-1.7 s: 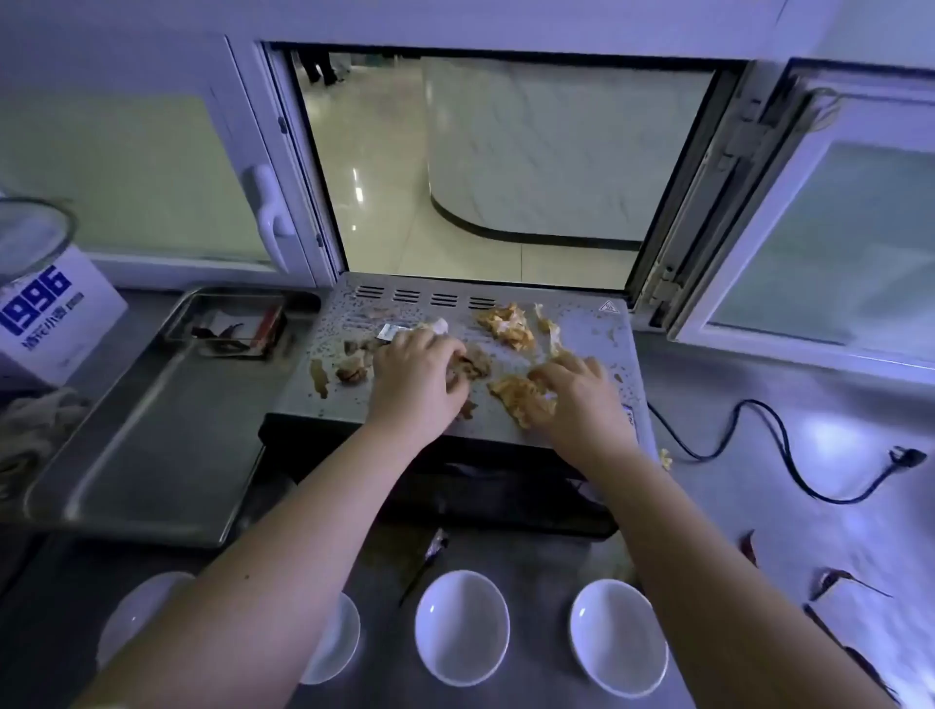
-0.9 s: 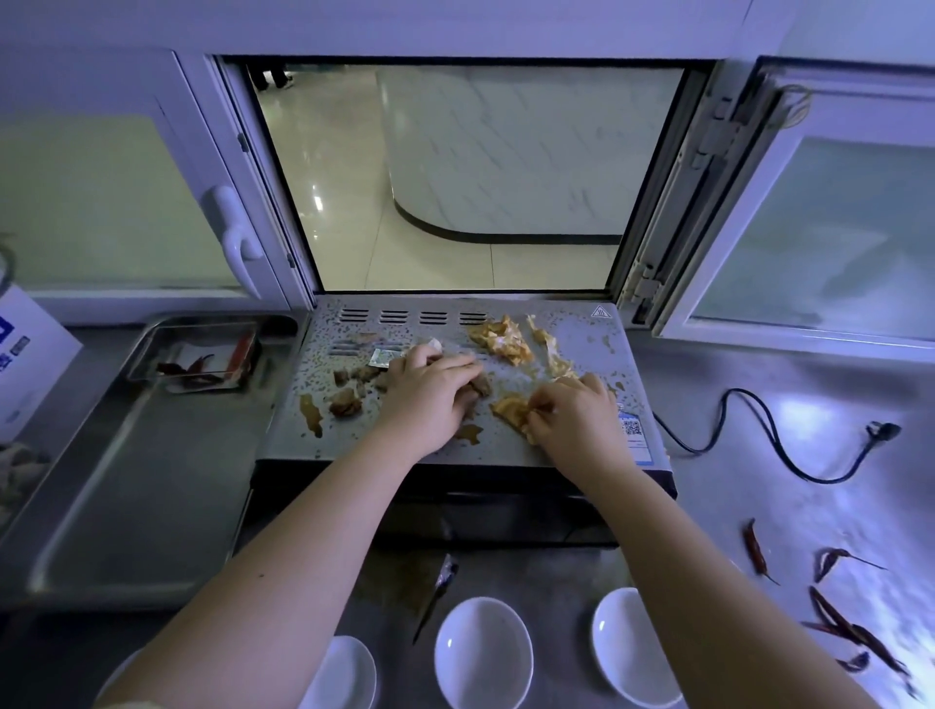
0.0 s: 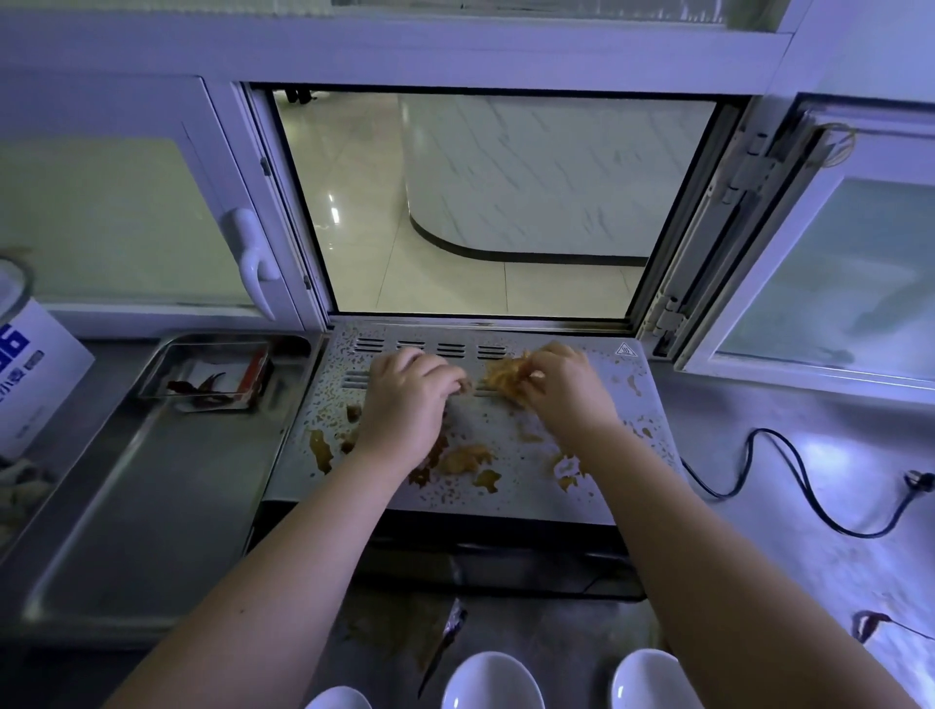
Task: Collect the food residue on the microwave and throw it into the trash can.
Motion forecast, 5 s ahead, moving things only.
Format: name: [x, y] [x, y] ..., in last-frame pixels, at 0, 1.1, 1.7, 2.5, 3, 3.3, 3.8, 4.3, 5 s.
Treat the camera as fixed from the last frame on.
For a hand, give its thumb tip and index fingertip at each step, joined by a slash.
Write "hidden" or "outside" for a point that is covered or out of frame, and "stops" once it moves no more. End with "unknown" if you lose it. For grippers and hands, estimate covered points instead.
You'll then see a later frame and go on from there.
brown meat scraps: [459, 387] [462, 398] [518, 423] [506, 406] [394, 414] [369, 435] [371, 437] [334, 406] [357, 419]
orange-yellow food scraps: [507, 376] [500, 393] [560, 424] [577, 416] [474, 434] [436, 459] [433, 463] [383, 402] [386, 419]
left hand: [448, 387]/[455, 377] [448, 395]/[460, 379] [498, 426]/[519, 404] [483, 407]/[507, 387] [371, 424]/[396, 401] [357, 447]/[369, 426] [362, 455]/[378, 431] [317, 415]/[339, 381] [344, 430]/[370, 399]
right hand: [529, 380]/[525, 378] [525, 393]/[508, 382] [597, 430]/[565, 393] [608, 428]/[580, 415] [493, 431]/[475, 411] [461, 475]/[442, 454] [480, 458]/[448, 443] [407, 404]/[396, 389] [404, 418]/[376, 388]

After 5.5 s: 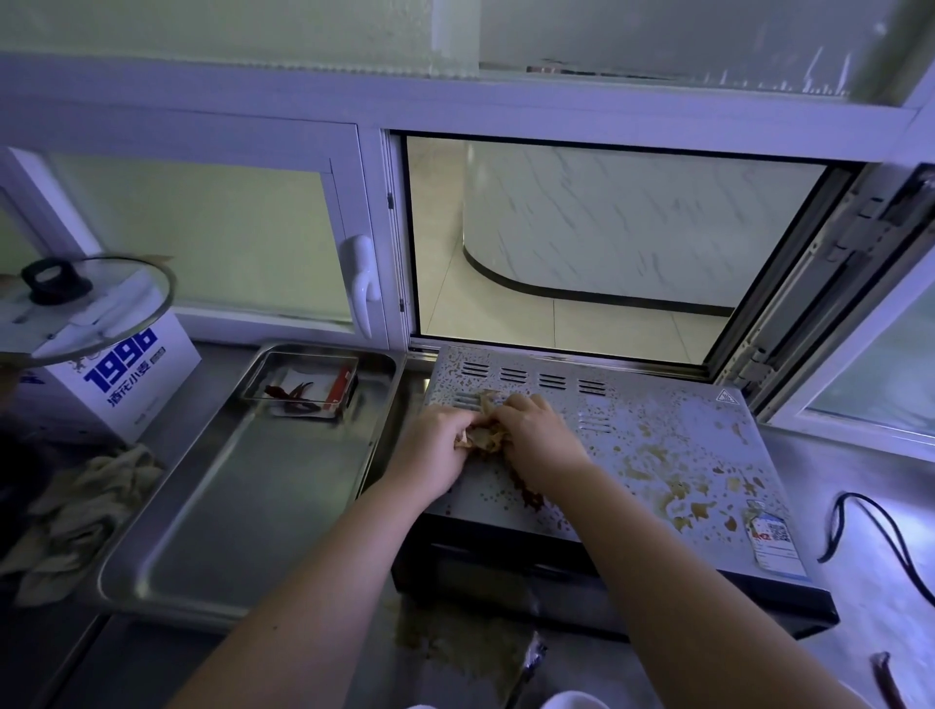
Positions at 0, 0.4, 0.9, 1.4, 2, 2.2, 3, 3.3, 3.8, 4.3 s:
brown meat scraps: [472, 437] [476, 440] [499, 404] [502, 409] [515, 409] [516, 411] [542, 405] [575, 429] [646, 454] outside
orange-yellow food scraps: [494, 436] [497, 437] [534, 407] [543, 415] [566, 427] [566, 429] [587, 427] [630, 452] [698, 499] outside
left hand: [463, 441]/[489, 412] [474, 448]/[491, 426] [485, 405]/[508, 382] [484, 402]/[509, 389] [505, 410]/[510, 387] [516, 417]/[509, 392] [510, 400]/[517, 400] [550, 412]/[563, 400] [624, 435]/[624, 438] outside
right hand: [512, 433]/[489, 403] [520, 439]/[505, 426] [562, 409]/[541, 397] [575, 416]/[552, 402] [589, 438]/[570, 416] [591, 437]/[569, 414] [608, 437]/[590, 418] [664, 462]/[638, 446] [746, 519]/[716, 495] outside

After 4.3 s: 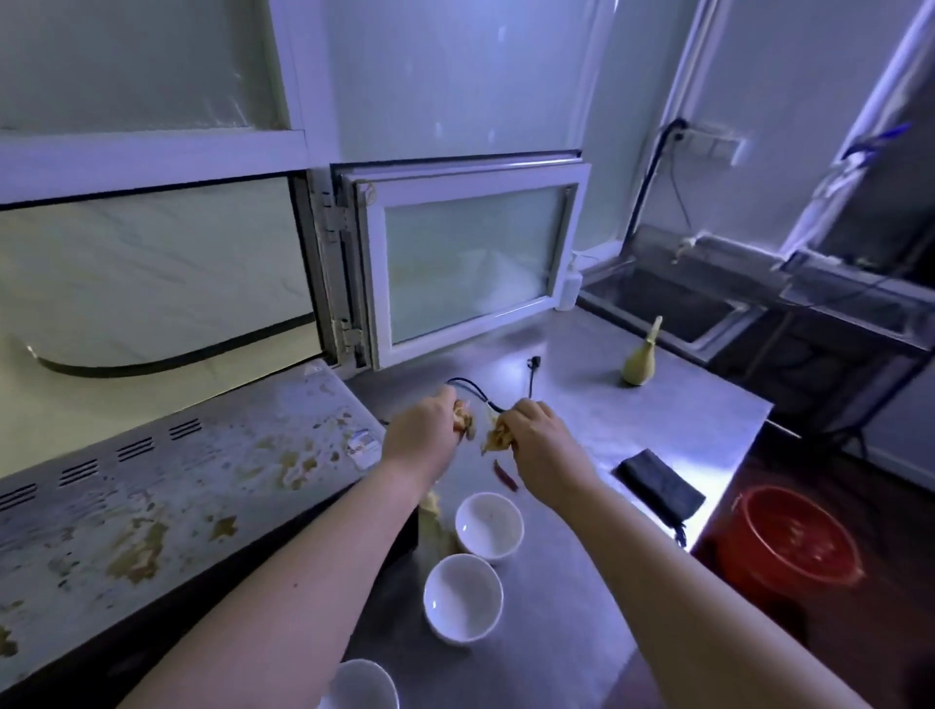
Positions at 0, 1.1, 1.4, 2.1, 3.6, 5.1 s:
brown meat scraps: [462, 420] [925, 407] outside outside [815, 515] hidden
orange-yellow food scraps: [498, 436] [926, 441] outside outside [809, 552] [799, 537]
left hand: [445, 409]/[445, 413] [875, 411]/[884, 409] [934, 398]/[913, 398] [929, 411]/[917, 406] [812, 520]/[802, 516] [784, 525]/[793, 521]
right hand: [525, 439]/[505, 428] outside outside outside [833, 557]/[821, 547] [819, 539]/[810, 533]

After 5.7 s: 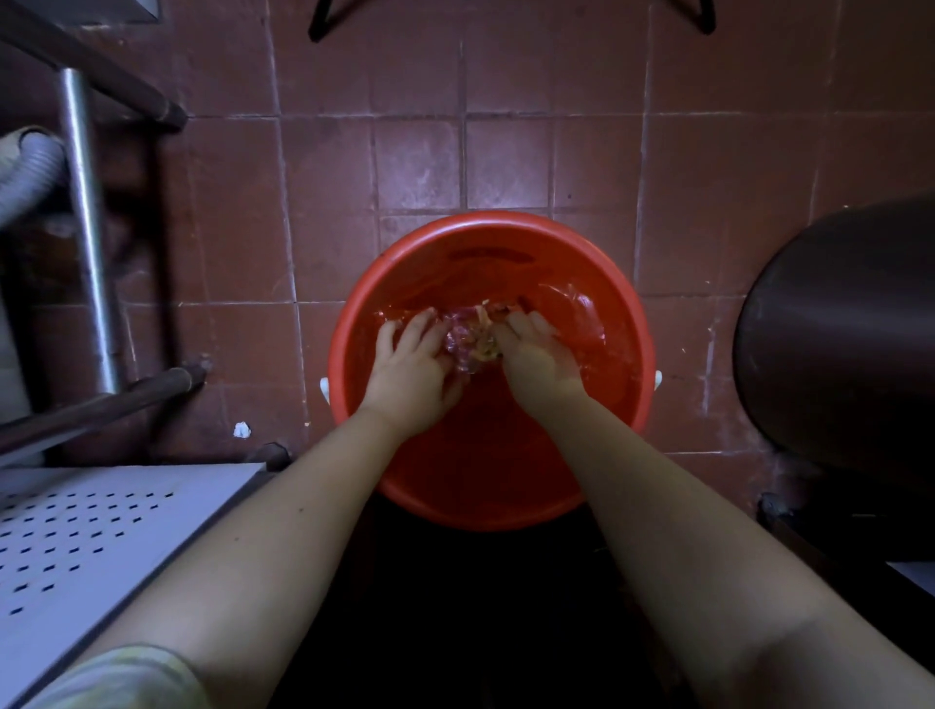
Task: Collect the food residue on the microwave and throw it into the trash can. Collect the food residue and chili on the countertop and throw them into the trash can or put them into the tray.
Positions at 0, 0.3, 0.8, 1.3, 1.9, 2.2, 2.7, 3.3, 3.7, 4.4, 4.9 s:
orange-yellow food scraps: [485, 339] [491, 348] [503, 372] [503, 372] [503, 372] [503, 372] [503, 372] hidden hidden hidden hidden
left hand: [462, 377]/[448, 367] [430, 376]/[442, 319] [408, 426]/[410, 337] [406, 401]/[408, 321] [420, 481]/[413, 393] unknown
right hand: [510, 357]/[492, 325] [499, 366]/[504, 316] [555, 392]/[546, 341] [568, 405]/[552, 317] [556, 525]/[547, 434] unknown

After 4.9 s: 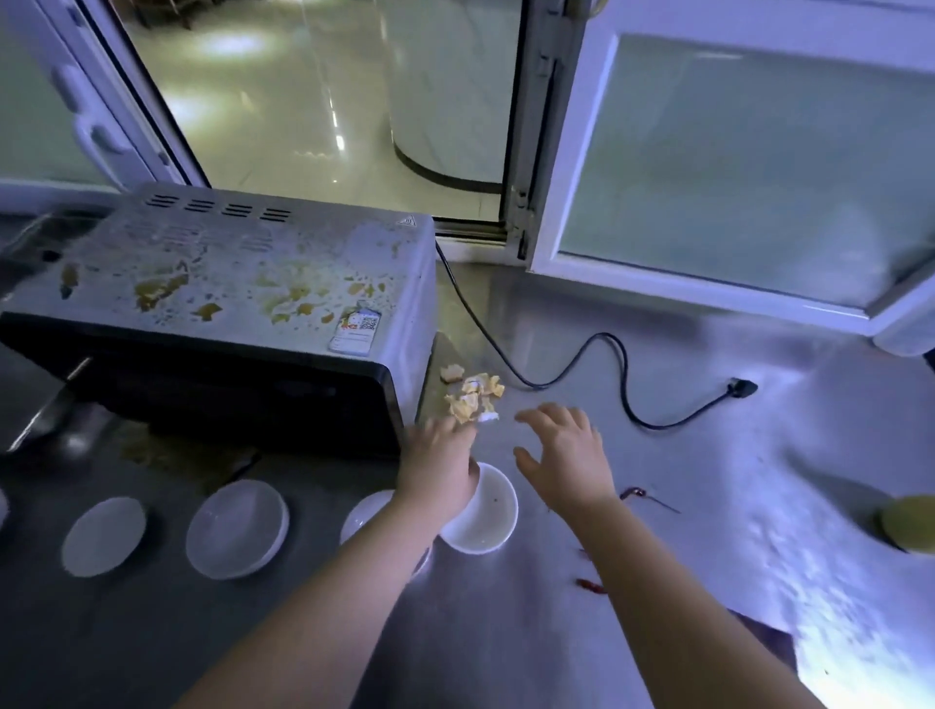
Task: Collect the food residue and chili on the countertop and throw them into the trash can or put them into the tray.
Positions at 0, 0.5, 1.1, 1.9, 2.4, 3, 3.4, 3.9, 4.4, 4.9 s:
pale yellow and white food scraps: [472, 396] [472, 396] [482, 387] [498, 405] [518, 400] [675, 571] outside outside outside outside
left hand: [463, 454]/[470, 435] [486, 439]/[493, 393] [507, 411]/[495, 382] [496, 401]/[481, 411] [514, 394]/[493, 408] [602, 466]/[574, 469] [782, 670]/[733, 646] outside outside outside
right hand: [517, 450]/[518, 417] [515, 438]/[519, 414] [529, 432]/[526, 423] [526, 416]/[521, 418] [555, 422]/[547, 417] [632, 516]/[628, 502] outside outside outside outside

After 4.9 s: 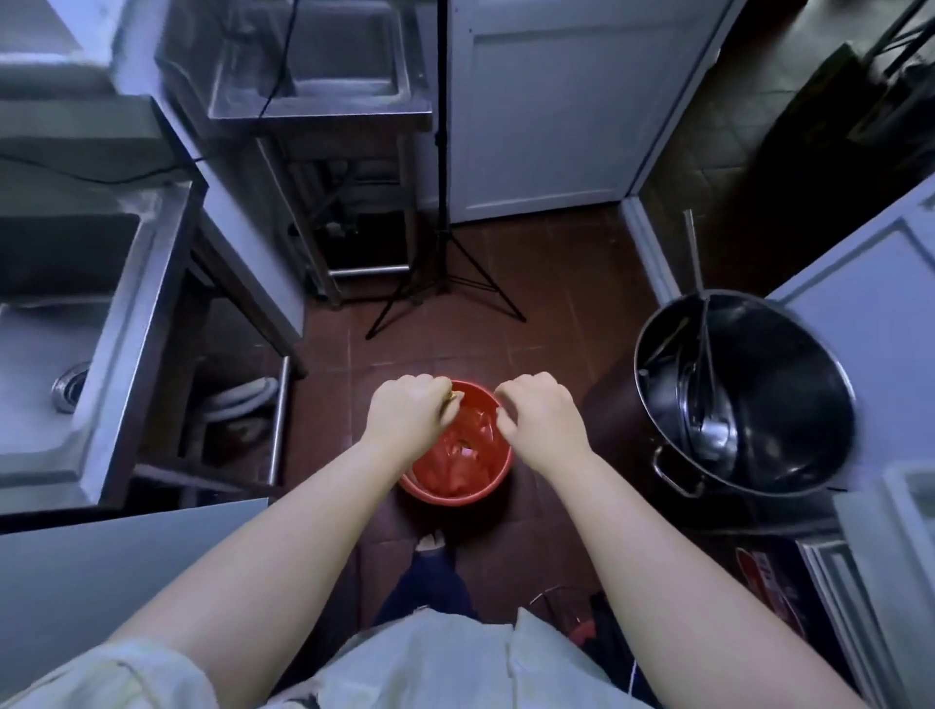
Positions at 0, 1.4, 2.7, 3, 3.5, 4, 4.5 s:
pale yellow and white food scraps: [454, 396] [477, 415] [453, 425] [453, 425] hidden hidden hidden
left hand: [453, 394]/[429, 408] [477, 421]/[472, 422] [415, 341]/[408, 330] [323, 294]/[311, 282] outside unknown
right hand: [498, 405]/[498, 393] [489, 442]/[486, 428] [440, 347]/[435, 325] [371, 292]/[359, 268] [70, 399]/outside unknown

